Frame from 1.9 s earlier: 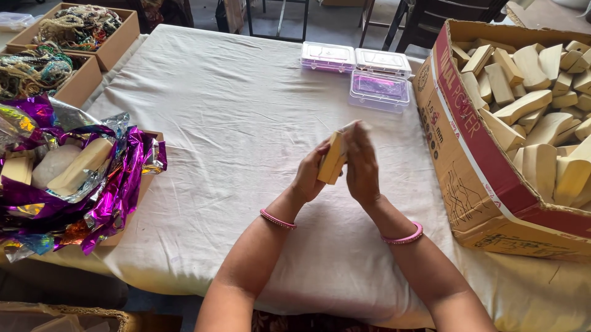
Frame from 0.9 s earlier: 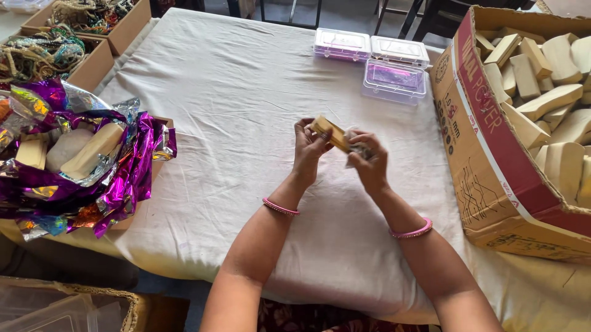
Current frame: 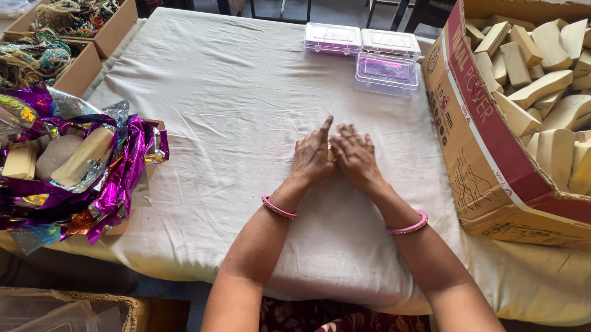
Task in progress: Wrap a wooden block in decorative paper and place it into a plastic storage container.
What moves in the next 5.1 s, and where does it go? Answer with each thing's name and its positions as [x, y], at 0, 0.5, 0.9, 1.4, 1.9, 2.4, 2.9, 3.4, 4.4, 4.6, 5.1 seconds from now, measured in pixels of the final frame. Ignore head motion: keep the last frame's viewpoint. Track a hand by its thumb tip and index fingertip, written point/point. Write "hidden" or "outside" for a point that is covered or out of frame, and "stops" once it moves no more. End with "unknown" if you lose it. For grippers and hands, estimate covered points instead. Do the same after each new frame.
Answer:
grooved wooden block: [331, 154] [338, 123] [354, 159] [341, 166] [333, 157] [324, 148] [315, 139] [302, 154] stops
plain wooden block: hidden hidden hidden hidden hidden hidden [335, 171] [338, 134] [338, 138] [332, 167] [351, 142]
small white cloth: [357, 139] [362, 134] [366, 130] [369, 116] [336, 151] [334, 153] [333, 154] [338, 153] [351, 150] hidden hidden
left hand: [333, 156]/[328, 115] [327, 129]/[339, 123] [360, 158]/[362, 148] [346, 141]/[348, 157] [339, 143]/[355, 130] [336, 134]/[348, 124] [328, 138]/[315, 118] [324, 130]/[330, 111] [332, 130]/[339, 126] [339, 135]/[351, 136] [334, 138]/[349, 133]
right hand: [332, 151]/[330, 136] [343, 144]/[340, 124] [376, 125]/[364, 130] [343, 148]/[343, 121] [329, 164]/[329, 129] [326, 165]/[322, 133] [329, 159]/[334, 138] [318, 177]/[324, 132] [322, 178]/[318, 151] [324, 161]/[326, 134] [313, 179]/[312, 145]

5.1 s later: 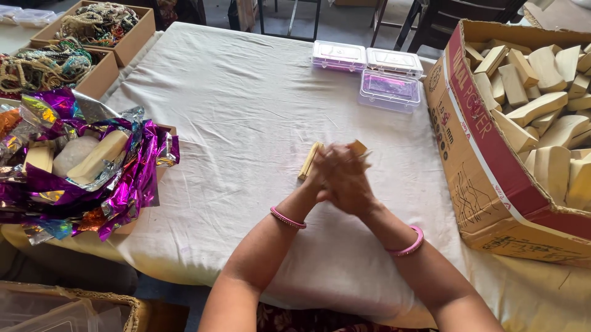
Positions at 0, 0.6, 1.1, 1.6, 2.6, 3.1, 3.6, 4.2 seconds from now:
grooved wooden block: [309, 161] [309, 161] [309, 161] [309, 161] hidden hidden hidden [322, 149]
plain wooden block: [354, 152] [350, 151] [348, 151] [344, 159] [338, 146] [350, 146] [344, 169] hidden
small white cloth: hidden hidden [350, 168] [368, 147] [322, 183] [324, 179] [338, 177] [351, 176]
left hand: [338, 148]/[352, 144] [339, 160]/[347, 153] [344, 151]/[351, 147] [343, 147]/[351, 139] [334, 148]/[326, 129] [326, 146]/[346, 137] [342, 169]/[335, 154] [313, 137]/[323, 132]
right hand: [317, 188]/[317, 154] [319, 183]/[318, 153] [350, 172]/[353, 151] [364, 157]/[362, 143] [321, 186]/[324, 156] [321, 180]/[324, 146] [347, 153]/[355, 137] [352, 157]/[341, 148]

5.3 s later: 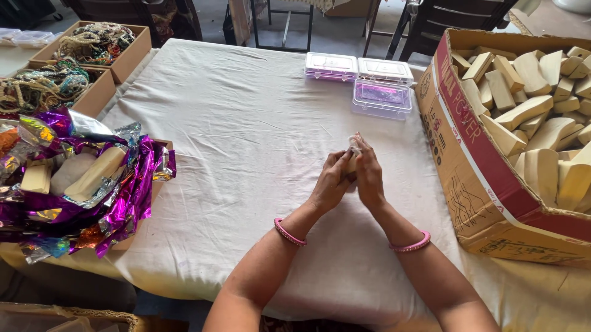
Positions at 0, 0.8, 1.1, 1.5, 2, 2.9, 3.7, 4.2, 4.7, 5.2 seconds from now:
grooved wooden block: [349, 166] [337, 164] [324, 145] [334, 152] [332, 170] [336, 149] [353, 160] [350, 154] [319, 163] [329, 167]
small white cloth: [355, 146] [353, 133] [313, 152] [328, 153] [343, 154] [339, 137] [366, 140] [354, 142] [322, 146] [338, 151]
left hand: [356, 177]/[354, 148] [322, 148]/[340, 144] [309, 142]/[327, 137] [340, 156]/[330, 134] [344, 179]/[332, 148] [335, 153]/[344, 146] [354, 167]/[349, 145] [353, 176]/[351, 152] [317, 149]/[331, 148] [335, 172]/[326, 146]
right hand: [364, 154]/[354, 139] [333, 178]/[343, 140] [310, 204]/[314, 160] [351, 160]/[334, 153] [347, 173]/[336, 156] [334, 166]/[336, 142] [358, 157]/[369, 138] [348, 157]/[359, 141] [321, 182]/[322, 150] [343, 168]/[345, 156]

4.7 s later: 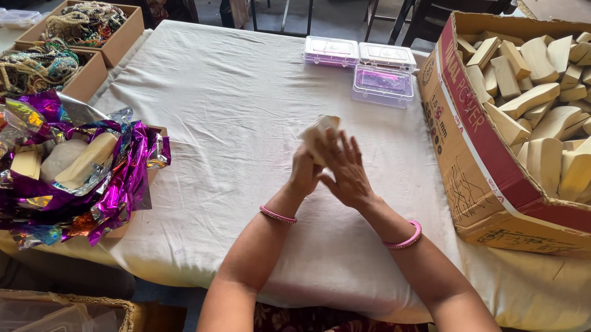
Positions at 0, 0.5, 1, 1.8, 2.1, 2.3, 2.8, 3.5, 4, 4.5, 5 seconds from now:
grooved wooden block: [317, 152] [328, 157] [319, 154] [321, 141] [331, 146] [337, 148] [336, 154] [355, 160] [331, 154] [340, 145] [334, 159]
small white cloth: [320, 135] [337, 140] [323, 135] [336, 144] [357, 140] [350, 145] [334, 135] [347, 138] [342, 124] [356, 141] [344, 142]
left hand: [315, 138]/[329, 137] [333, 161]/[324, 134] [321, 138]/[331, 131] [322, 141]/[316, 116] [331, 143]/[317, 131] [345, 152]/[331, 129] [346, 163]/[344, 141] [359, 172]/[361, 145] [329, 164]/[345, 142] [334, 144]/[321, 129] [335, 172]/[327, 127]
right hand: [319, 172]/[321, 139] [341, 157]/[343, 145] [315, 170]/[328, 137] [328, 157]/[334, 137] [358, 152]/[354, 148] [354, 152]/[346, 150] [346, 148]/[346, 130] [372, 138]/[348, 136] [319, 175]/[337, 135] [349, 158]/[352, 139] [344, 153]/[348, 136]

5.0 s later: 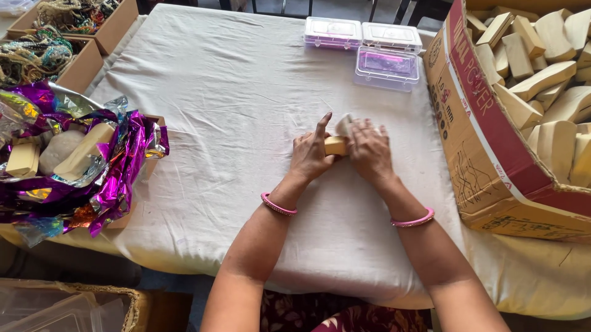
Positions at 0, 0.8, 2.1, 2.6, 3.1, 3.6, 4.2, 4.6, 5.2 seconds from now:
grooved wooden block: [334, 146] hidden [338, 146] [352, 143] [337, 133] [323, 122] [333, 148] [330, 146] [341, 163]
small white cloth: [345, 127] [337, 125] [357, 114] [355, 141] [350, 114] [330, 159] [348, 135] [342, 139] [358, 112]
left hand: [336, 159]/[327, 113] [343, 143]/[343, 133] [329, 126]/[342, 112] [351, 154]/[351, 126] [326, 129]/[337, 114] [323, 125]/[314, 102] [335, 159]/[327, 111] [331, 156]/[328, 109] [340, 133]/[349, 119]
right hand: [345, 139]/[349, 121] [341, 145]/[344, 119] [331, 161]/[342, 122] [367, 129]/[357, 112] [331, 155]/[337, 124] [332, 151]/[337, 123] [343, 144]/[342, 130] [338, 143]/[342, 134] [346, 135]/[369, 105]

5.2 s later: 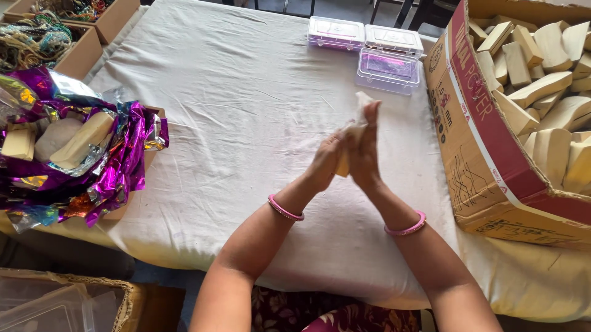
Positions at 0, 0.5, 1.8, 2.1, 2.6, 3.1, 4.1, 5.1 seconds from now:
grooved wooden block: [343, 161] [338, 166] [346, 158] [330, 145] [333, 139] [337, 133] [336, 139] [346, 138]
small white cloth: [362, 111] [356, 111] [362, 141] [354, 142] [323, 136] [349, 137] [358, 117] [327, 149]
left hand: [343, 131]/[352, 118] [340, 135]/[351, 135] [354, 143]/[359, 130] [341, 138]/[335, 125] [319, 121]/[323, 111] [344, 136]/[331, 103] [330, 128]/[343, 127] [329, 131]/[346, 138]
right hand: [349, 133]/[373, 104] [339, 142]/[351, 114] [381, 121]/[364, 122] [352, 130]/[352, 129] [324, 148]/[325, 121] [362, 135]/[354, 121] [362, 136]/[367, 112] [322, 159]/[330, 153]

